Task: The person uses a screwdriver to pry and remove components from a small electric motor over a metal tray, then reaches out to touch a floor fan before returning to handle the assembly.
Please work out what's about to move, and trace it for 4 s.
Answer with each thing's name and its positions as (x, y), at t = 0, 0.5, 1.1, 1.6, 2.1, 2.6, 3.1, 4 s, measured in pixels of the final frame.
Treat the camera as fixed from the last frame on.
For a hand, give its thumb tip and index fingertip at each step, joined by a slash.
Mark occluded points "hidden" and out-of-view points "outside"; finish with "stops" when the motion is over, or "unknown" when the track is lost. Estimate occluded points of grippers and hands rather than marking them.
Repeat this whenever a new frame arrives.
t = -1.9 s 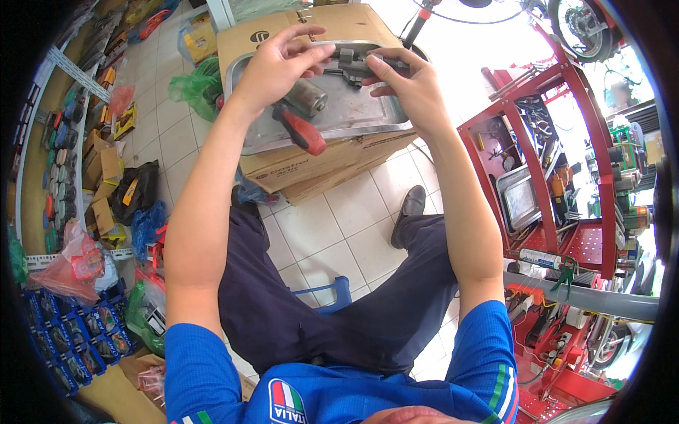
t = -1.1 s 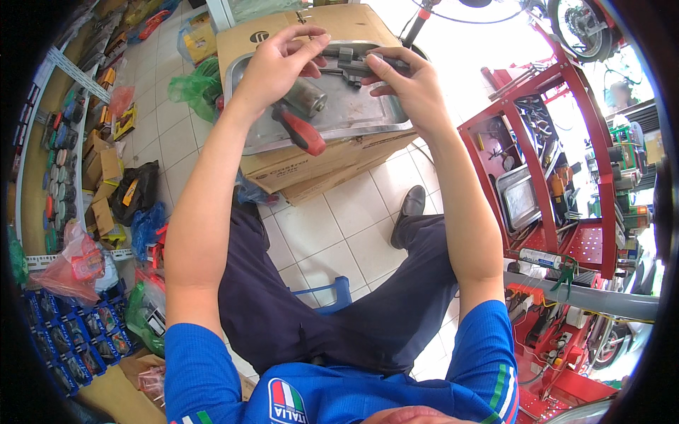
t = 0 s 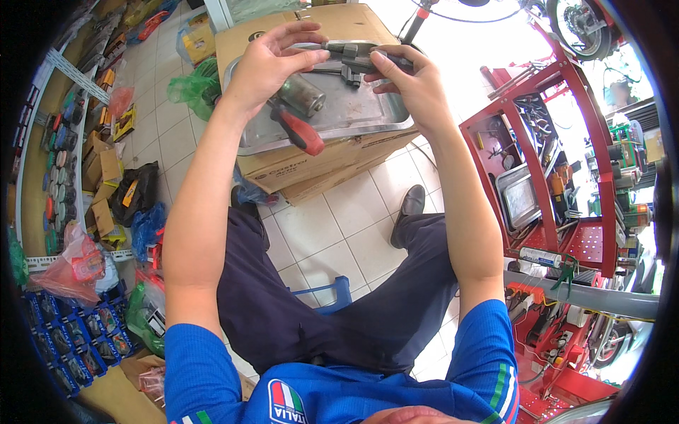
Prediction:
left hand: (320, 44)/(320, 30) (322, 36)/(321, 43) (326, 42)/(326, 45) (322, 38)/(324, 42) (323, 42)/(326, 45) (324, 41)/(327, 40) (323, 40)/(325, 47) (326, 46)/(326, 50)

